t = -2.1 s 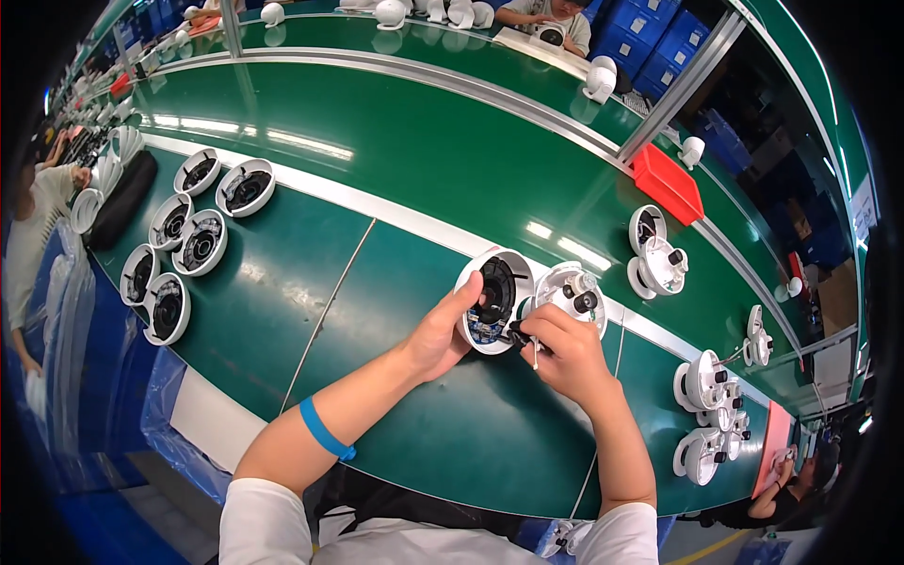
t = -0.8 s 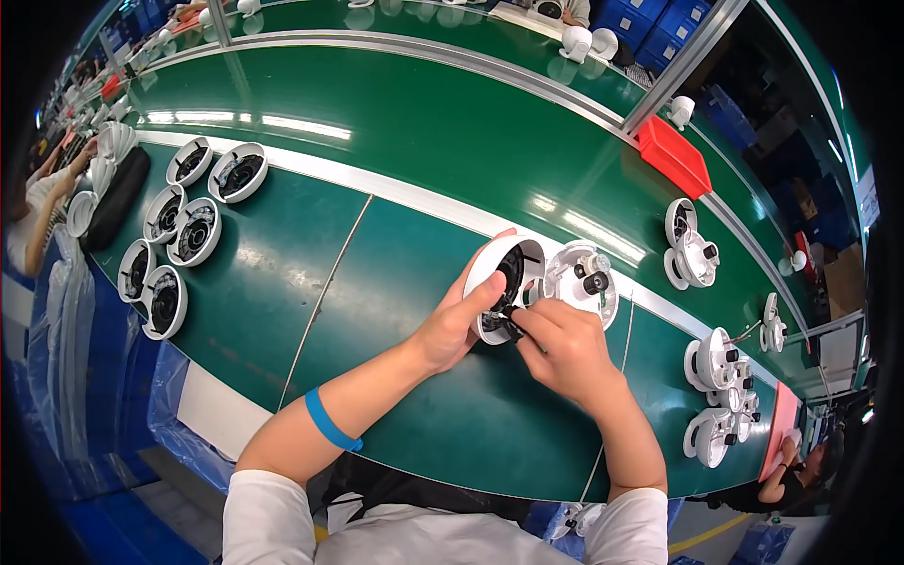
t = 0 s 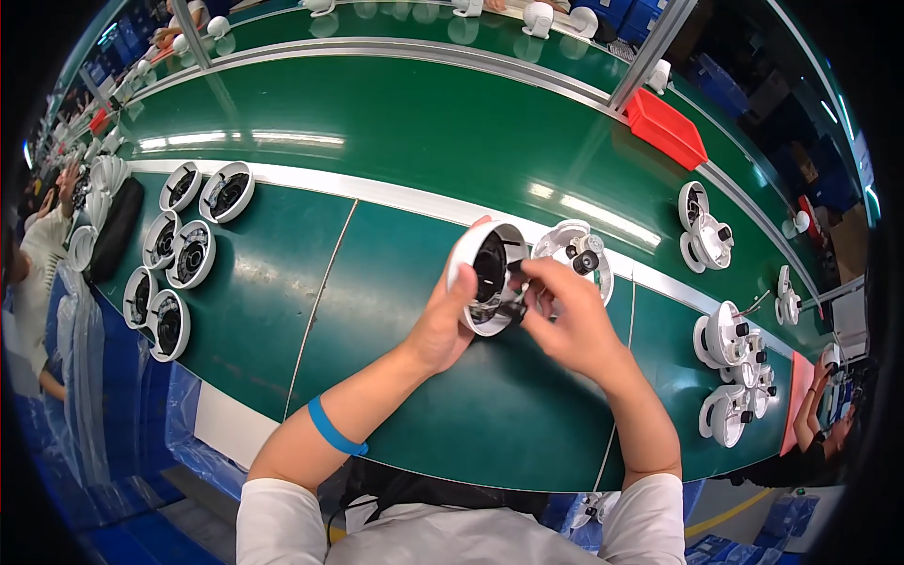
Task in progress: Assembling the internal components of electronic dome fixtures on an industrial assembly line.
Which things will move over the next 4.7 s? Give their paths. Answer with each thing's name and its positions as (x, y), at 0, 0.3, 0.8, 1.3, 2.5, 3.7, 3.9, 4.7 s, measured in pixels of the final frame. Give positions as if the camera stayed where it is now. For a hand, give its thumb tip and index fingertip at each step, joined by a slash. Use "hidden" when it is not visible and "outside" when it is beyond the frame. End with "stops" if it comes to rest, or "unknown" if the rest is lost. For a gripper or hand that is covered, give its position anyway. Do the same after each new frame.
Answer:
white dome cover with black insert: (489, 275) (478, 273) (493, 284) (501, 280) (724, 206) stops
white camera base with lens: (722, 335) (722, 335) (722, 335) (722, 335) (722, 335) (618, 345) (592, 331) (600, 315)
white dome cover with black insert: hidden hidden hidden hidden hidden (223, 375) (207, 414) (258, 297)
left hand: (461, 260)/(493, 227) (465, 240)/(494, 226) (508, 264)/(515, 234) (506, 269)/(511, 233) (136, 418)/(148, 407) (202, 408)/(215, 411) (190, 443)/(200, 434) (201, 241)/(193, 232)
right hand: (527, 308)/(515, 287) (549, 284)/(535, 262) (522, 330)/(514, 314) (529, 327)/(526, 312) (709, 259)/(725, 234) (631, 376)/(628, 337) (631, 373)/(618, 341) (655, 335)/(656, 288)

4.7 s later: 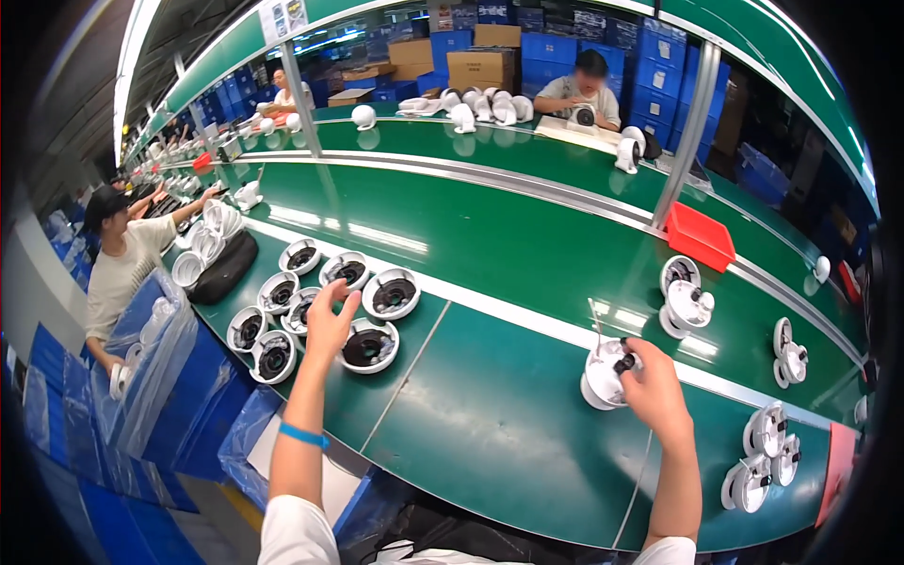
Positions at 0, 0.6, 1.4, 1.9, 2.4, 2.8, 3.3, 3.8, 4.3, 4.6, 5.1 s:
white camera base with lens: (609, 374) (613, 383) (644, 359) (650, 360) (643, 354) (601, 362) stops
white dome cover with black insert: hidden hidden (351, 486) (534, 369) (549, 347) (548, 349) (545, 353) (551, 358) (555, 363) (547, 345) (550, 350)
left hand: (356, 298)/(347, 291) (339, 416)/(343, 412) (354, 472)/(361, 468) (529, 358)/(515, 326) (536, 334)/(536, 332) (523, 318)/(546, 313) (540, 350)/(548, 315) (553, 381)/(558, 324) (557, 398)/(563, 326) (524, 336)/(549, 312) (542, 340)/(550, 315)
right hand: (634, 373)/(635, 345) (637, 373)/(629, 360) (648, 373)/(637, 353) (631, 364)/(622, 353) (601, 356)/(602, 347) (564, 383)/(563, 369) (555, 388)/(554, 378) (557, 388)/(558, 383) (562, 383)/(562, 380) (558, 383)/(552, 372) (553, 392)/(553, 379)

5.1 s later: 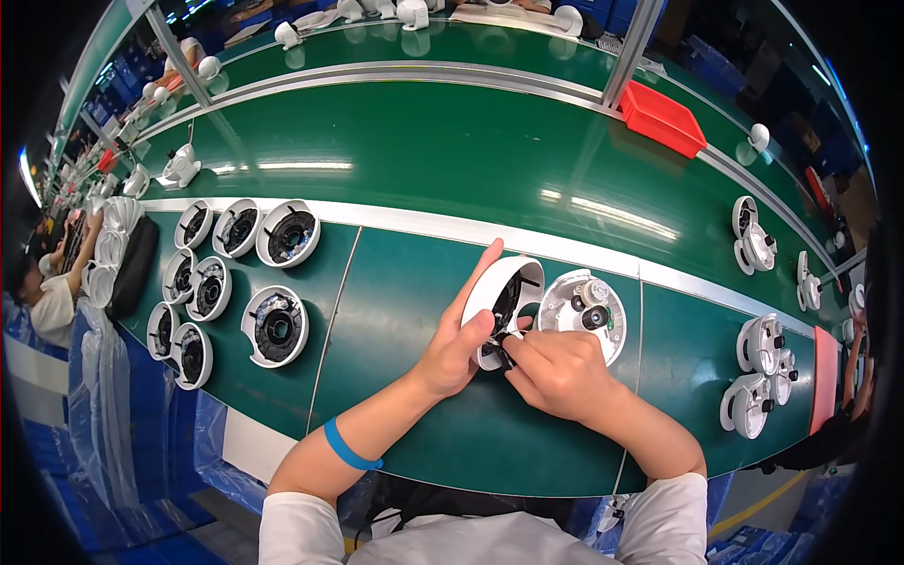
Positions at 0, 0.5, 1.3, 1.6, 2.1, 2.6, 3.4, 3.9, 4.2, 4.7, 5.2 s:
white camera base with lens: (582, 316) (582, 316) (582, 316) (582, 316) (569, 320) (608, 198) (695, 219) stops
white dome cover with black insert: (275, 326) (275, 326) (275, 326) (275, 326) (275, 326) (275, 326) (298, 333) (494, 326) (514, 295) (519, 297) (515, 310)
white dome cover with black insert: (503, 309) (497, 302) (516, 311) (520, 308) (492, 290) (597, 149) (681, 178) stops
white camera base with lens: (746, 405) (746, 405) (746, 405) (746, 405) (746, 405) (746, 405) (746, 407) (658, 333) (633, 320) (632, 312) (619, 306)
left hand: (488, 309)/(495, 243) (491, 304)/(491, 239) (517, 302)/(508, 250) (525, 308)/(517, 253) (467, 268)/(472, 244) (532, 363)/(530, 322) (286, 316)/(276, 308) (477, 304)/(487, 300) (508, 309)/(503, 290) (479, 271)/(523, 271) (459, 270)/(523, 277)
right hand: (516, 366)/(515, 350) (520, 349)/(515, 329) (532, 352)/(526, 340) (530, 353)/(530, 350) (579, 318)/(573, 294) (612, 175)/(605, 162) (780, 412)/(778, 404) (693, 345)/(697, 324) (652, 319)/(654, 280) (614, 328)/(594, 280) (591, 332)/(579, 316)

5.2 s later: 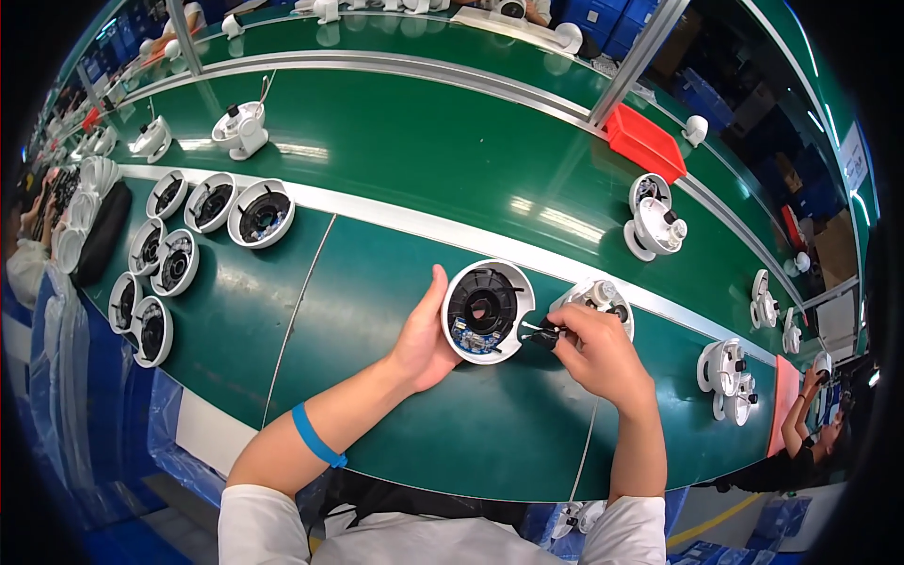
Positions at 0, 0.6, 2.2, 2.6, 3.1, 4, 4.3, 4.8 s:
white dome cover with black insert: (486, 311) (478, 319) (489, 342) (478, 327) (487, 326) (489, 325) (480, 318) (499, 322)
white camera base with lens: (593, 314) (573, 316) (569, 334) stops
left hand: (435, 264)/(498, 277) (445, 277)/(499, 290) (493, 368)/(513, 295) (466, 306)/(495, 279) (475, 308)/(496, 277) (483, 328)/(490, 273) (433, 271)/(490, 274) (485, 296)/(493, 262)
right hand: (563, 337)/(552, 320) (569, 355)/(553, 334) (507, 366)/(507, 361) (515, 358)/(506, 344) (505, 381)/(499, 357) (509, 368)/(502, 348) (533, 353)/(526, 332) (535, 355)/(531, 338)

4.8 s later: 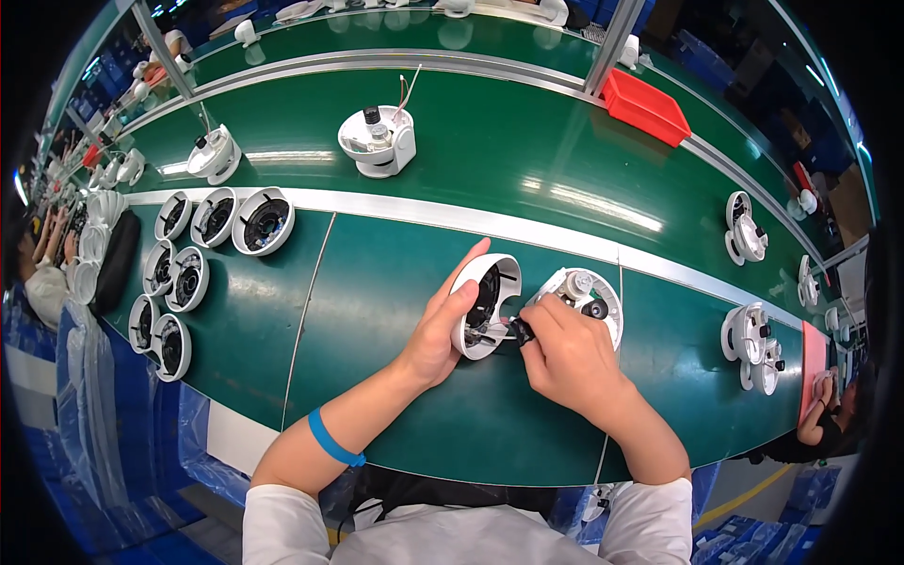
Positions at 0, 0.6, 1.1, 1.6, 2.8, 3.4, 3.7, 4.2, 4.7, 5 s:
white dome cover with black insert: (486, 305) (505, 315) (507, 317) (492, 298) (649, 153) stops
white camera base with lens: (578, 308) (578, 308) (578, 308) (560, 336) (656, 199) stops
white dome cover with black insert: (263, 222) (263, 222) (263, 222) (263, 222) (263, 222) (436, 272) (459, 279) (445, 276) (447, 289) (445, 291)
white camera base with lens: (377, 140) (377, 140) (377, 140) (377, 140) (511, 154) (563, 285) (551, 283) stops
left hand: (473, 280)/(485, 244) (509, 313)/(511, 257) (510, 319)/(514, 264) (463, 267)/(487, 250) (259, 250)/(262, 259) (385, 242)/(423, 238) (411, 241)/(461, 242) (390, 243)/(452, 237) (413, 278)/(444, 238) (420, 291)/(442, 235)
right hand: (535, 337)/(529, 319) (517, 368)/(511, 350) (520, 362)/(520, 357) (578, 341)/(577, 317) (490, 139)/(511, 114) (591, 293)/(571, 254) (534, 303)/(515, 257) (520, 300)/(506, 278) (479, 334)/(466, 313) (476, 344)/(465, 326)

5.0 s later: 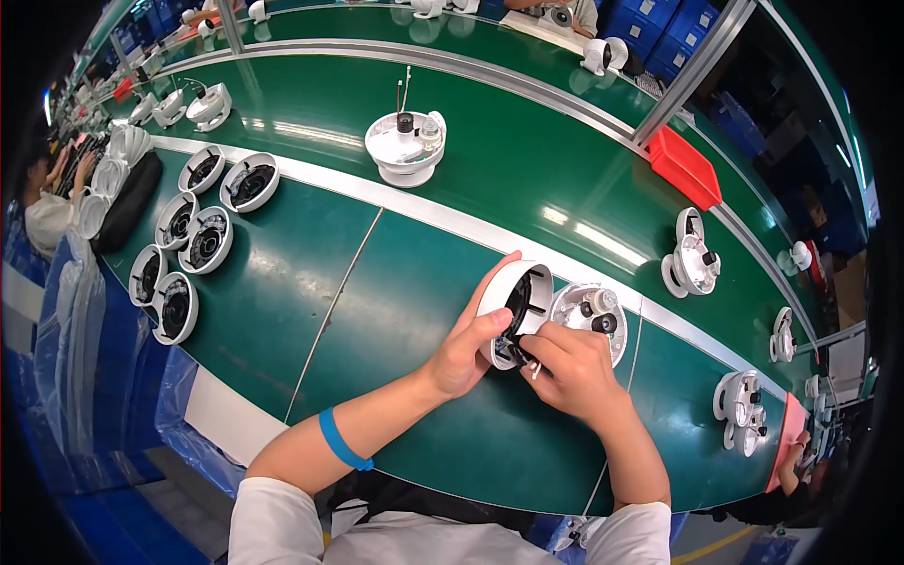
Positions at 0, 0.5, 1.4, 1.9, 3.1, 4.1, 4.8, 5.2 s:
white dome cover with black insert: (514, 312) (530, 328) (523, 318) (525, 317) (524, 329) (446, 220) (507, 118) (507, 118)
white camera base with lens: (589, 321) (589, 321) (589, 321) (589, 321) (589, 321) (506, 285) (512, 163) (512, 163)
white camera base with lens: (405, 147) (405, 147) (405, 147) (405, 147) (405, 147) (405, 147) (405, 147) (606, 215)
left hand: (506, 311)/(518, 259) (529, 368)/(535, 272) (526, 319)/(530, 262) (539, 338)/(529, 263) (543, 330)/(552, 282) (403, 240)/(395, 216) (222, 358)/(235, 351) (251, 282)/(263, 271)
right hand: (530, 366)/(527, 348) (535, 360)/(528, 350) (529, 370)/(526, 348) (538, 369)/(536, 357) (539, 376)/(543, 367) (521, 292)/(509, 254) (585, 157)/(604, 136) (614, 224)/(625, 197)

